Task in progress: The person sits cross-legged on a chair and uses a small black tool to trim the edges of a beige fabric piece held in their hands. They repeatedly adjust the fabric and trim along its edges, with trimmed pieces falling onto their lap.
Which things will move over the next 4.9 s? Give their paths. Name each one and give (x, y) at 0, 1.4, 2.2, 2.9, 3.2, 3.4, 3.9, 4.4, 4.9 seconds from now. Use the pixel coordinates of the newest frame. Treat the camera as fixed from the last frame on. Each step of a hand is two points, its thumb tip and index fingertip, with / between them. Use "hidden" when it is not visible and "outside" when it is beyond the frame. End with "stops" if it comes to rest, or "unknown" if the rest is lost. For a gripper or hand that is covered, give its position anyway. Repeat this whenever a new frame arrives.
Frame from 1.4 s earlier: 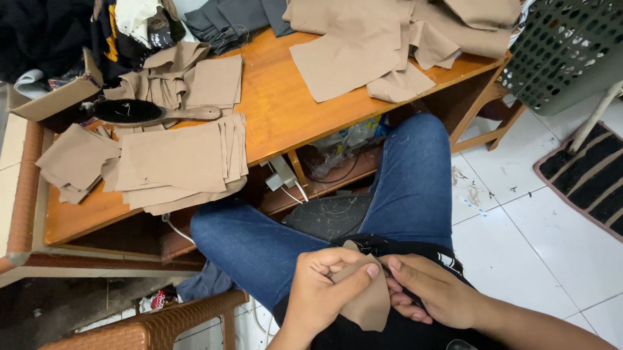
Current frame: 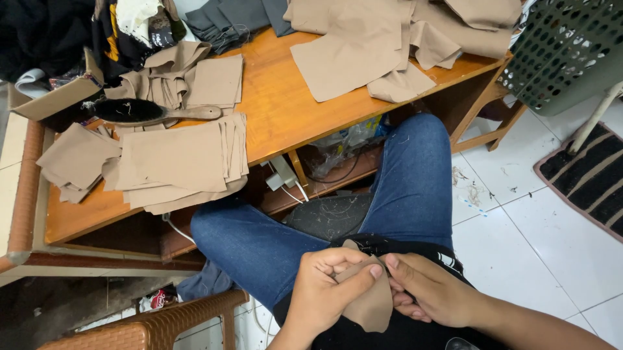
beige fabric piece: (368, 299) (335, 268) (300, 263) (356, 268) (381, 265) (356, 253) (335, 292) (336, 271) (346, 281)
black thread snips: (391, 275) (398, 281) (395, 267) (413, 248) (417, 250) (411, 248) (396, 270) (416, 259) (412, 259)
left hand: (379, 267)/(380, 271) (301, 254)/(309, 259) (237, 239)/(260, 244) (346, 292)/(342, 239) (357, 264)/(369, 255) (329, 244)/(340, 253) (303, 244)/(299, 251) (297, 237)/(303, 228) (311, 240)/(329, 228)
right hand: (388, 256)/(398, 292) (365, 305)/(372, 299) (361, 304)/(379, 272) (388, 252)/(376, 256) (388, 254)/(379, 260) (389, 245)/(376, 253) (365, 317)/(393, 278) (373, 274)/(410, 272) (377, 285)/(413, 269)

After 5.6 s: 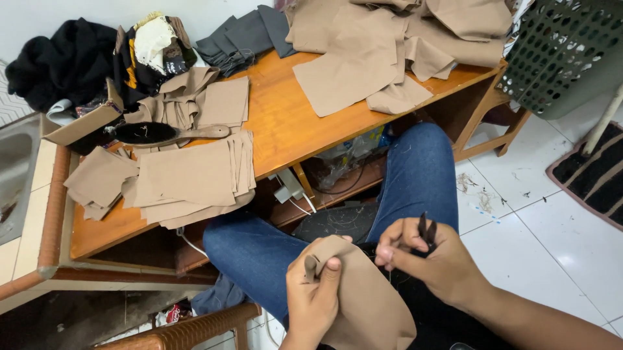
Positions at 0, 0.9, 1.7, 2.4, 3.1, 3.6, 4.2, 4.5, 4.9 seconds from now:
beige fabric piece: (362, 297) (354, 292) (317, 276) (348, 277) (334, 276) (296, 260) (336, 285) (338, 287) (330, 282)
black thread snips: (427, 236) (418, 255) (472, 235) (409, 236) (435, 250) (508, 225) (388, 243) (398, 243) (430, 248)
left hand: (335, 254)/(351, 244) (327, 254)/(330, 237) (282, 250)/(281, 235) (303, 261)/(315, 242) (294, 253)/(302, 244) (245, 250)/(247, 238) (302, 246)/(314, 239) (298, 247)/(310, 238) (284, 244)/(292, 261)
right hand: (384, 250)/(422, 252) (381, 275)/(418, 267) (445, 233)/(471, 244) (367, 251)/(406, 252) (398, 258)/(429, 268) (477, 233)/(510, 243) (354, 274)/(391, 254) (364, 268)/(402, 256) (395, 252)/(432, 262)

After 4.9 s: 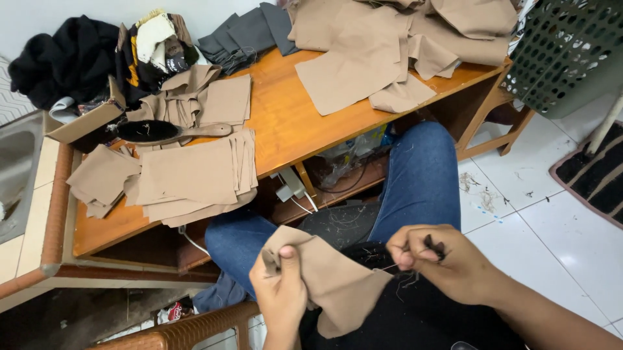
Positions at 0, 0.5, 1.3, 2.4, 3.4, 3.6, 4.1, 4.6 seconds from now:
beige fabric piece: (333, 282) (349, 290) (367, 272) (363, 282) (352, 287) (358, 287) (345, 278) (347, 284)
black thread snips: (434, 248) (451, 237) (439, 233) (420, 249) (460, 224) (443, 241) (431, 268) (427, 280)
left hand: (286, 244)/(295, 261) (309, 231)/(331, 260) (396, 281)/(372, 266) (356, 257)/(345, 262) (317, 251)/(316, 251) (329, 252)/(325, 262) (288, 240)/(288, 230) (296, 241)/(302, 243)
right hand: (399, 252)/(436, 262) (419, 247)/(450, 259) (405, 245)/(438, 251) (378, 268)/(422, 260) (423, 218)/(456, 236) (406, 252)/(415, 264) (396, 292)/(442, 276) (395, 307)/(438, 285)

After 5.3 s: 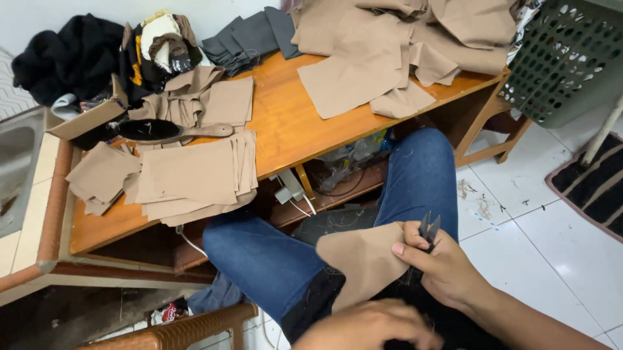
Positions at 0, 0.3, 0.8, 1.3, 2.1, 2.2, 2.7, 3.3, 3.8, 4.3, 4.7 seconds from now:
beige fabric piece: (363, 261) (348, 248) (330, 251) (344, 240) (298, 254) (294, 257) (296, 265) (303, 271) (306, 269) (306, 264) (309, 264)
black thread snips: (428, 234) (444, 244) (425, 251) (418, 232) (413, 281) (406, 285) (401, 290) (401, 286) (400, 283) stops
left hand: outside/(439, 349) (418, 338)/(370, 221) (340, 244)/(353, 222) (333, 271)/(338, 229) (348, 258)/(302, 219) (350, 260)/(310, 222) (364, 268)/(365, 240) (372, 270)/(374, 246) (372, 270)/(377, 248) stops
right hand: (394, 245)/(427, 250) (402, 260)/(439, 263) (385, 265)/(425, 267) (382, 245)/(417, 247) (417, 245)/(401, 287) (400, 258)/(389, 293) (392, 260)/(397, 295) (393, 258)/(397, 291) stops

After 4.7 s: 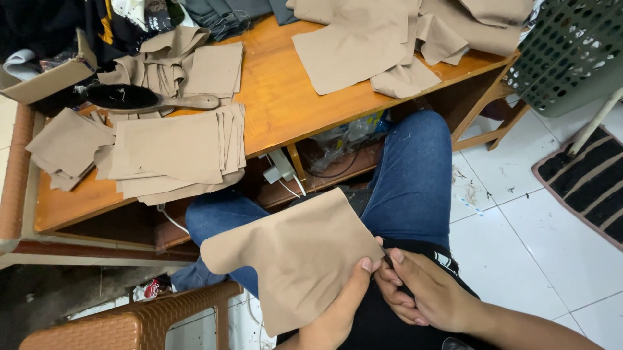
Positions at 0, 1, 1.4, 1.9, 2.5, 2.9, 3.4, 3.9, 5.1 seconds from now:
beige fabric piece: (302, 256) (301, 255) (304, 256) (306, 257) (308, 258) (311, 256) (311, 254) (312, 251) (327, 246)
left hand: (370, 262)/(379, 244) (373, 260)/(380, 238) (377, 266)/(381, 235) (379, 267)/(392, 252) (378, 267)/(383, 239) (379, 267)/(384, 240) (365, 256)/(368, 226) (364, 255)/(371, 232) (370, 256)/(373, 244)
right hand: (394, 247)/(397, 285) (395, 245)/(398, 281) (397, 242)/(399, 281) (397, 245)/(399, 281) (396, 245)/(396, 282) (395, 244)/(397, 285) (397, 244)/(396, 279) (397, 245)/(393, 276) (395, 241)/(392, 272)

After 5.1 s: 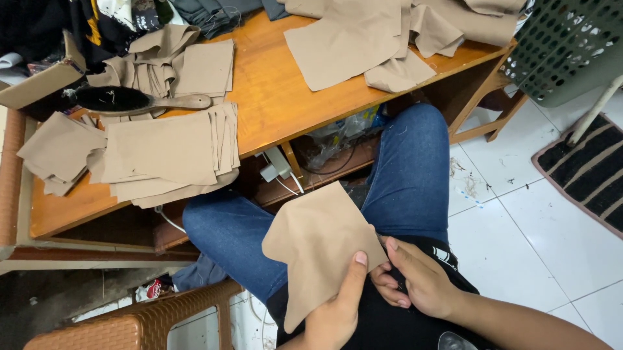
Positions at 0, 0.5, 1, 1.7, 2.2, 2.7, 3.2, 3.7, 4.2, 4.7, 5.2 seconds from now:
beige fabric piece: (319, 248) (323, 250) (325, 250) (324, 250) (327, 250) (328, 251) (332, 251) (332, 251) (337, 253) stops
black thread snips: (395, 270) (393, 268) (392, 267) (387, 258) (397, 265) (397, 266) (393, 260) (394, 262) (398, 262) stops
left hand: (362, 257)/(366, 244) (366, 258)/(376, 257) (366, 258)/(375, 249) (367, 259)/(367, 233) (369, 257)/(370, 246) (373, 263)/(385, 265) (375, 266)/(384, 261) (374, 266)/(371, 236) (377, 269)/(375, 252) stops
right hand: (389, 240)/(387, 272) (389, 237)/(388, 272) (387, 236)/(386, 278) (385, 235)/(385, 274) (389, 233)/(396, 280) (389, 232)/(380, 271) (389, 229)/(391, 277) (388, 231)/(383, 269) (392, 227)/(385, 270) stops

